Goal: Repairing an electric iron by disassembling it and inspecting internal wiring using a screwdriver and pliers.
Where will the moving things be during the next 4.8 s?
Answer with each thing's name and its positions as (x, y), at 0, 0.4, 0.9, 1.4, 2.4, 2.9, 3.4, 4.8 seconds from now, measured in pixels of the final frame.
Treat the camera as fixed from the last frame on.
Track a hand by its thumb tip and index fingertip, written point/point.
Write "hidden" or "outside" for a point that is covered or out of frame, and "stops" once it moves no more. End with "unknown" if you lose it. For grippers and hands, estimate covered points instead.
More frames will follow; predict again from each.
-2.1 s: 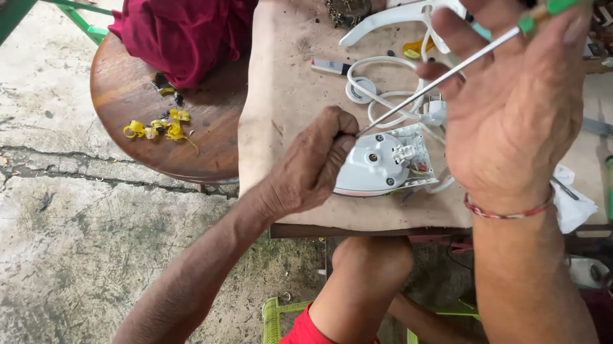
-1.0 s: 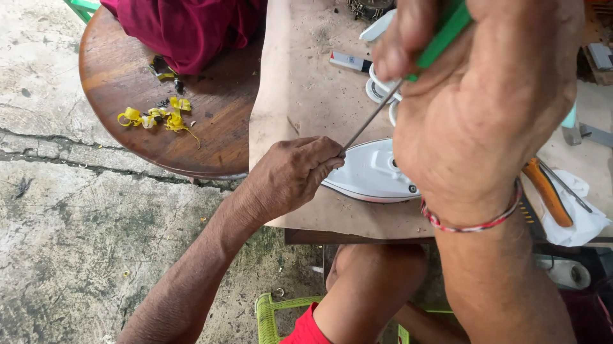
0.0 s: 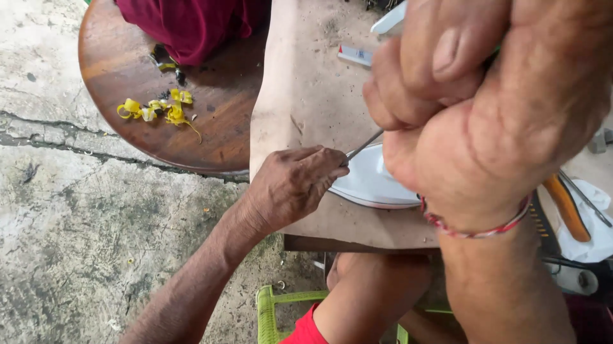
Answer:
green-handled screwdriver: (374, 137) (455, 57) (377, 147) (392, 156) (397, 154) (421, 149) (434, 159) (420, 112)
white iron base: (378, 179) (393, 170) (396, 172) (401, 178) (400, 174) (402, 174) (400, 179) (404, 173)
left hand: (344, 173)/(343, 166) (348, 164)/(341, 159) (338, 161)/(359, 144) (355, 164)/(349, 161) (358, 166)/(354, 152) (357, 160)/(338, 163) stops

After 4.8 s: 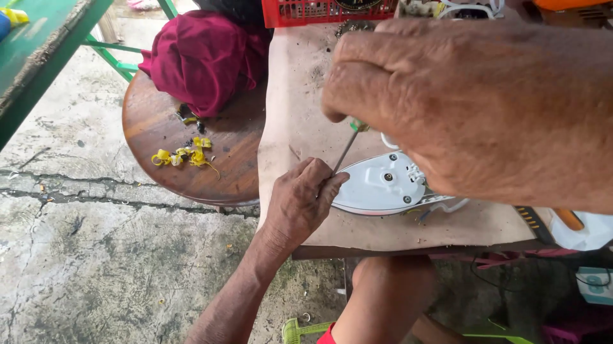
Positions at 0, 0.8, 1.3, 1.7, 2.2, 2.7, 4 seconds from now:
green-handled screwdriver: (355, 132) (340, 157) (341, 156) (338, 119) (355, 131) (356, 134) (499, 142)
white iron base: (381, 184) (363, 193) (367, 193) (355, 196) (352, 195) (351, 192) (388, 179)
left hand: (342, 176)/(324, 183) (323, 193)/(327, 181) (328, 188)/(318, 194) (331, 190)/(319, 191) (324, 191)/(320, 191) (328, 191)/(318, 196) (323, 186)/(322, 191)
right hand: (407, 134)/(341, 116) (318, 144)/(311, 81) (333, 127)/(311, 65) (342, 125)/(337, 103) (330, 161)/(340, 151) (346, 158)/(330, 146) (470, 175)/(465, 165)

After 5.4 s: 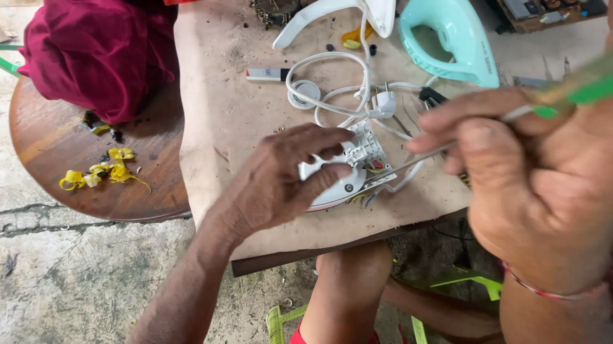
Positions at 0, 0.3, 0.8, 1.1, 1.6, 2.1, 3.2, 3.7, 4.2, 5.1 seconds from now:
green-handled screwdriver: (508, 117) (431, 75) (426, 87) (423, 92) (420, 104) (432, 101) (446, 112) (446, 149) (496, 143) (549, 119)
white iron base: (337, 177) (336, 150) (336, 152) (338, 151) (337, 150) (337, 150) (345, 159) (355, 158) (356, 157) (355, 152)
left hand: (345, 171)/(353, 142) (371, 177)/(367, 170) (369, 179)/(361, 174) (368, 177)/(356, 176) (368, 176)/(378, 170) (372, 180)/(375, 170) (338, 191)/(351, 177) (351, 180)/(352, 192) (344, 177)/(358, 183) (349, 176)/(360, 185)
right hand: (471, 115)/(445, 137) (398, 82)/outside (397, 96)/(518, 7) (395, 102)/(514, 15) (440, 76)/outside (383, 94)/(444, 23) (372, 139)/(372, 122) (363, 169)/(391, 159) (423, 161)/(406, 133) (505, 121)/(505, 98)

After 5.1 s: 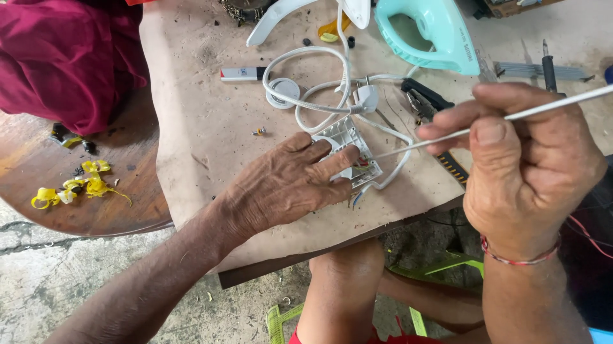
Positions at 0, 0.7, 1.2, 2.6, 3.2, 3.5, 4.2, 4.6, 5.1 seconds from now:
green-handled screwdriver: (527, 113) (459, 42) (500, 34) (498, 41) (451, 28) (436, 18) (366, 36) (359, 41) (340, 36)
white iron base: (335, 153) (330, 152) (327, 148) (329, 149) (327, 148) (323, 150) (301, 183) stops
left hand: (330, 178)/(342, 187) (342, 172)/(331, 187) (349, 179)/(345, 183) (340, 177)/(343, 184) (341, 177)/(337, 186) (345, 179)/(341, 185) (312, 139)/(318, 131) (313, 137)/(317, 134) (321, 131)/(312, 129)
right hand: (483, 117)/(482, 92) (416, 67)/(408, 56) (435, 70)/(424, 59) (432, 80)/(421, 67) (395, 73)/(383, 61) (382, 69)/(372, 54) (335, 80)/(324, 66) (326, 82)/(320, 72) (309, 96)/(306, 76)

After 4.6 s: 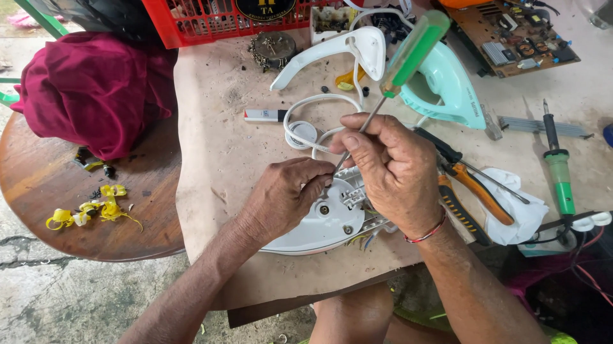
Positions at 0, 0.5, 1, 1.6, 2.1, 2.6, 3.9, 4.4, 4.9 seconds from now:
green-handled screwdriver: (381, 102) (364, 96) (364, 108) (433, 107) (395, 151) (393, 131) (321, 233) (329, 233) (329, 223)
white iron base: (319, 223) (319, 223) (319, 223) (331, 209) (320, 215) (321, 215) (321, 219) stops
left hand: (331, 178)/(335, 176) (338, 173)/(330, 171) (349, 173)/(338, 170) (356, 228)/(317, 179) (332, 257)/(308, 184) (332, 249)/(308, 184) (333, 260)/(308, 188) (335, 258)/(308, 191) (332, 254)/(307, 192)
right hand: (351, 134)/(344, 125) (333, 146)/(331, 127) (328, 149)/(324, 131) (380, 152)/(363, 133) (404, 182)/(391, 177) (398, 167)/(386, 162) (368, 235)/(361, 246) (354, 240)/(343, 231) (343, 238)/(361, 236)

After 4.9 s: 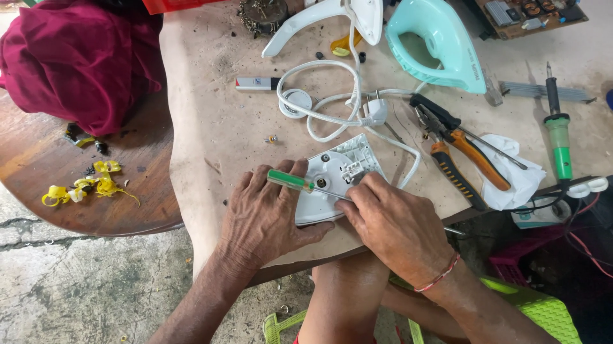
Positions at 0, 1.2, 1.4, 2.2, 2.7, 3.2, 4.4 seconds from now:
green-handled screwdriver: (327, 192) (329, 196) (330, 198) (329, 193) (328, 194) (322, 203) (286, 104)
right hand: (341, 207)/(358, 204) (345, 204)/(359, 203) (349, 210)/(352, 202) (348, 208)/(351, 199) (345, 205)/(359, 204) (356, 215)/(342, 204) (307, 129)/(303, 124)

